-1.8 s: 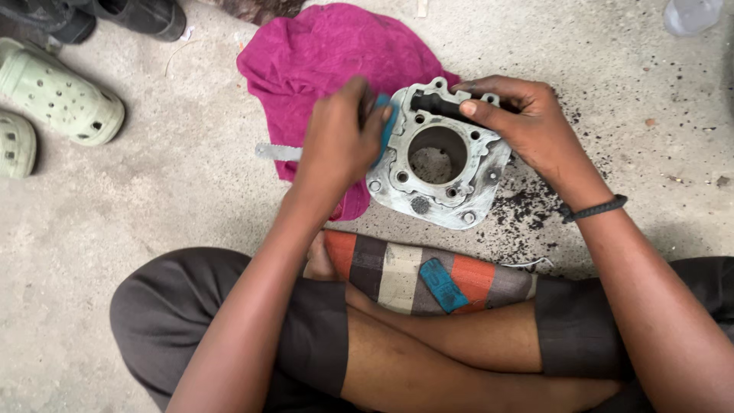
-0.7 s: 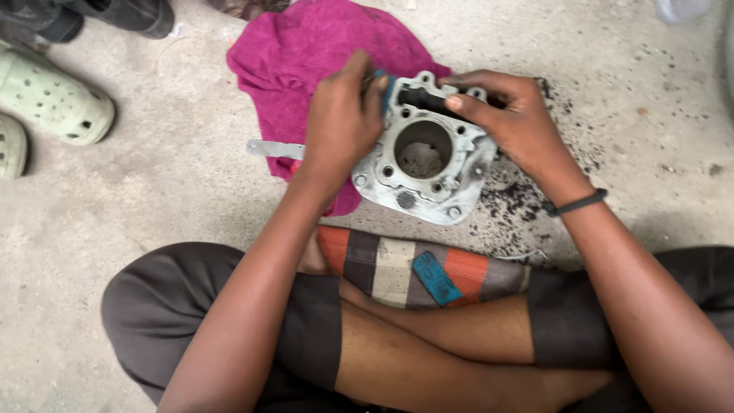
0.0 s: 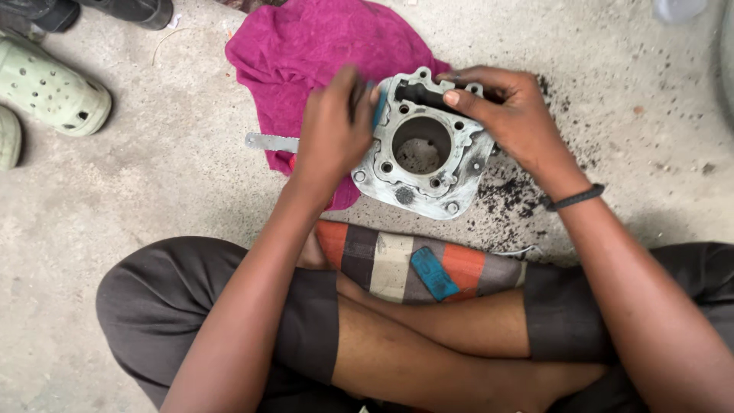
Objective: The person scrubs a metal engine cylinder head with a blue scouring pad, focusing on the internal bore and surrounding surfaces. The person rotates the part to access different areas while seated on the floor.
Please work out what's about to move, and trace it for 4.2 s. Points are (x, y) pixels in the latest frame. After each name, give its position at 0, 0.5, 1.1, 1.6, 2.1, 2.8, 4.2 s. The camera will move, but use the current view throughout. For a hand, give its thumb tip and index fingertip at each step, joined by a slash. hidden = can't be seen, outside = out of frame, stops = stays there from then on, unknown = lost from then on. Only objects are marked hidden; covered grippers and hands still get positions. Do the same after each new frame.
blue scouring pad: (377, 106) (385, 82) (328, 108) (355, 157) (344, 180) (366, 141) (347, 215)
left hand: (375, 88)/(357, 98) (382, 62)/(370, 75) (332, 94)/(313, 103) (372, 140)/(354, 134) (362, 153)/(339, 155) (366, 145)/(358, 142) (362, 204)/(371, 199)

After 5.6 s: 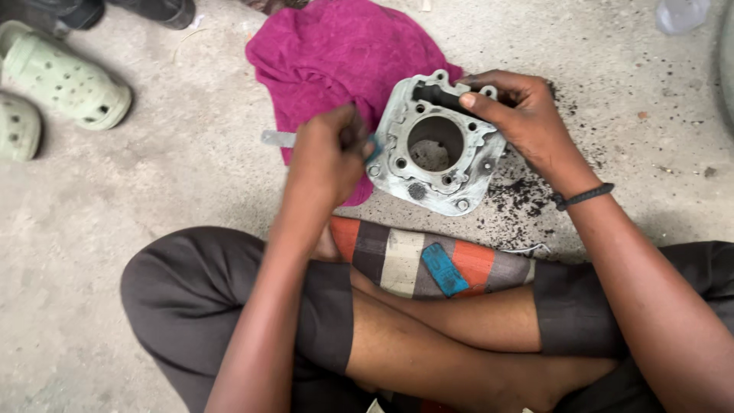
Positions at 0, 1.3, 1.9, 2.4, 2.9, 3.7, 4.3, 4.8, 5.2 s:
blue scouring pad: (374, 148) (364, 149) (377, 142) (393, 128) (400, 127) (395, 112) (436, 120) (444, 120) (450, 120)
left hand: (365, 146)/(356, 140) (369, 131)/(352, 134) (388, 119)/(359, 126) (390, 123)/(379, 119) (382, 120)/(387, 119) (391, 100)/(380, 102) (434, 116)/(427, 110) (421, 98)/(419, 101) (438, 112)/(437, 118)
right hand: (464, 101)/(461, 91) (481, 77)/(479, 113) (483, 77)/(478, 108) (484, 79)/(464, 93) (487, 80)/(471, 94) (493, 81)/(476, 98) (486, 80)/(487, 116) (492, 83)/(481, 109) (489, 77)/(486, 111)

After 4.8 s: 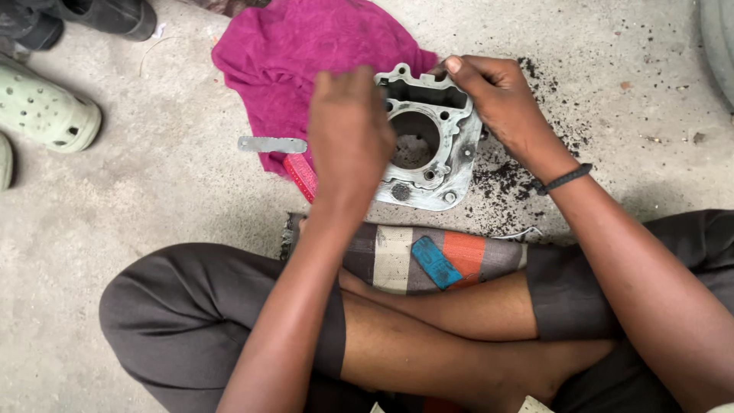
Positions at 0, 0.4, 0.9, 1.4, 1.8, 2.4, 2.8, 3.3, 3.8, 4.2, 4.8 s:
blue scouring pad: (400, 112) (405, 111) (408, 109) (411, 107) (401, 100) (388, 92) (386, 99) (384, 107) (403, 103) (397, 103) (413, 105)
left hand: (374, 91)/(373, 94) (392, 104)/(392, 111) (395, 102)/(392, 107) (399, 101)/(395, 104) (383, 95)/(384, 95) (381, 99)/(379, 92) (400, 102)/(404, 75) (370, 132)/(403, 106) (381, 135)/(411, 111) (373, 138)/(404, 109) (397, 140)/(415, 120)
right hand: (448, 66)/(444, 94) (444, 61)/(449, 95) (447, 61)/(451, 95) (450, 61)/(462, 95) (451, 63)/(451, 89) (455, 61)/(452, 86) (447, 63)/(460, 97) (442, 70)/(438, 93) (444, 69)/(455, 105) stops

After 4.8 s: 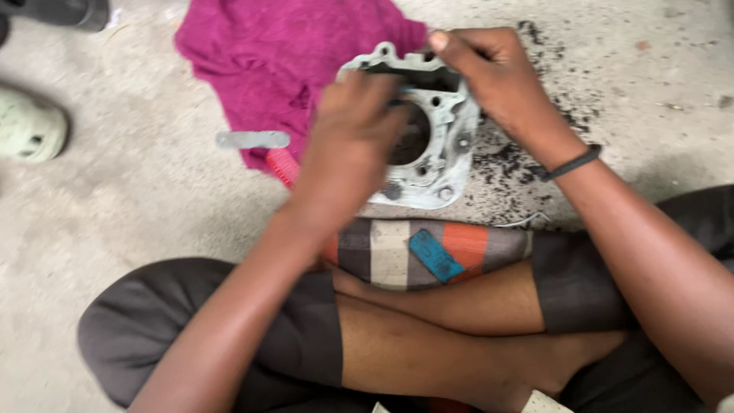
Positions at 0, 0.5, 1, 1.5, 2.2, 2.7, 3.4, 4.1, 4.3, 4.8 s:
blue scouring pad: (400, 92) (377, 95) hidden hidden hidden hidden hidden hidden hidden hidden
left hand: (385, 132)/(404, 108) (360, 137)/(382, 107) (405, 135)/(414, 115) (439, 153)/(441, 140) (419, 128)/(422, 120) (424, 123)/(422, 115) (392, 118)/(391, 99) (395, 128)/(400, 118) (428, 148)/(430, 132) (416, 139)/(417, 125)
right hand: (437, 46)/(454, 85) (441, 44)/(449, 77) (433, 44)/(447, 78) (436, 40)/(460, 75) (441, 38)/(477, 76) (445, 27)/(474, 72) (451, 34)/(481, 83) (444, 31)/(463, 75) (443, 24)/(460, 75) (439, 21)/(462, 72)

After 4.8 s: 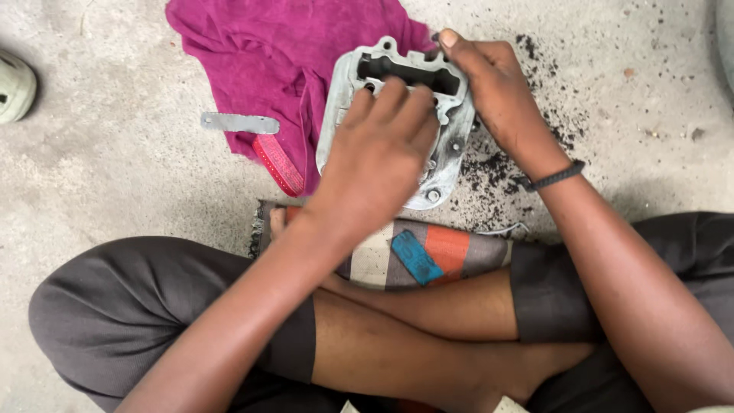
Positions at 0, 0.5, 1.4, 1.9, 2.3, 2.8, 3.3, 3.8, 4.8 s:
blue scouring pad: hidden hidden hidden hidden hidden hidden (363, 84) (415, 102) (369, 79)
left hand: (419, 141)/(423, 128) (427, 135)/(424, 128) (409, 129)/(412, 116) (423, 138)/(432, 124) (400, 117)/(401, 106) (391, 129)/(400, 114) (348, 93)/(351, 75) (385, 141)/(412, 118) (355, 133)/(372, 113)
right hand: (449, 33)/(464, 83) (450, 35)/(465, 82) (446, 40)/(463, 85) (447, 42)/(455, 88) (448, 46)/(465, 94) (455, 45)/(460, 87) (439, 54)/(459, 101) (446, 55)/(453, 86) (455, 51)/(444, 53)

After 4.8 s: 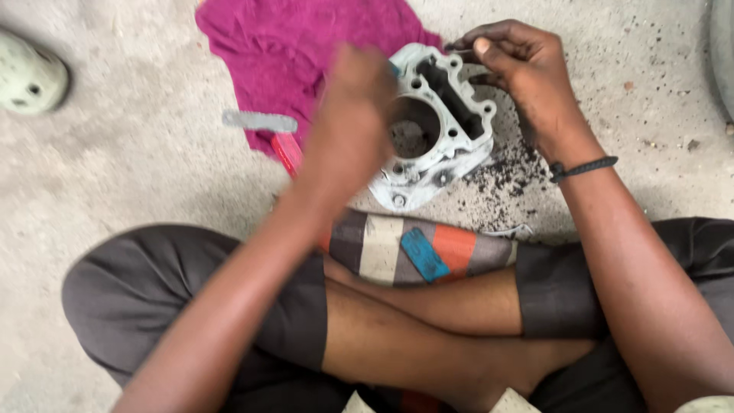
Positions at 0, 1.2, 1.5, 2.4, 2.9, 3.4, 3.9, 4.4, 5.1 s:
blue scouring pad: (392, 71) (392, 77) (389, 90) (413, 92) (424, 80) (431, 80) (415, 85) (402, 87) (427, 61)
left hand: (374, 126)/(393, 105) (382, 101)/(393, 62) (356, 137)/(386, 98) (385, 142)/(411, 123) (385, 122)/(423, 96) (389, 116)/(427, 84) (377, 120)/(405, 95) (375, 123)/(397, 104) (395, 111)/(421, 79)
right hand: (477, 48)/(465, 50) (487, 39)/(480, 45) (491, 37)/(481, 42) (453, 66)/(440, 59) (449, 63)/(434, 55) stops

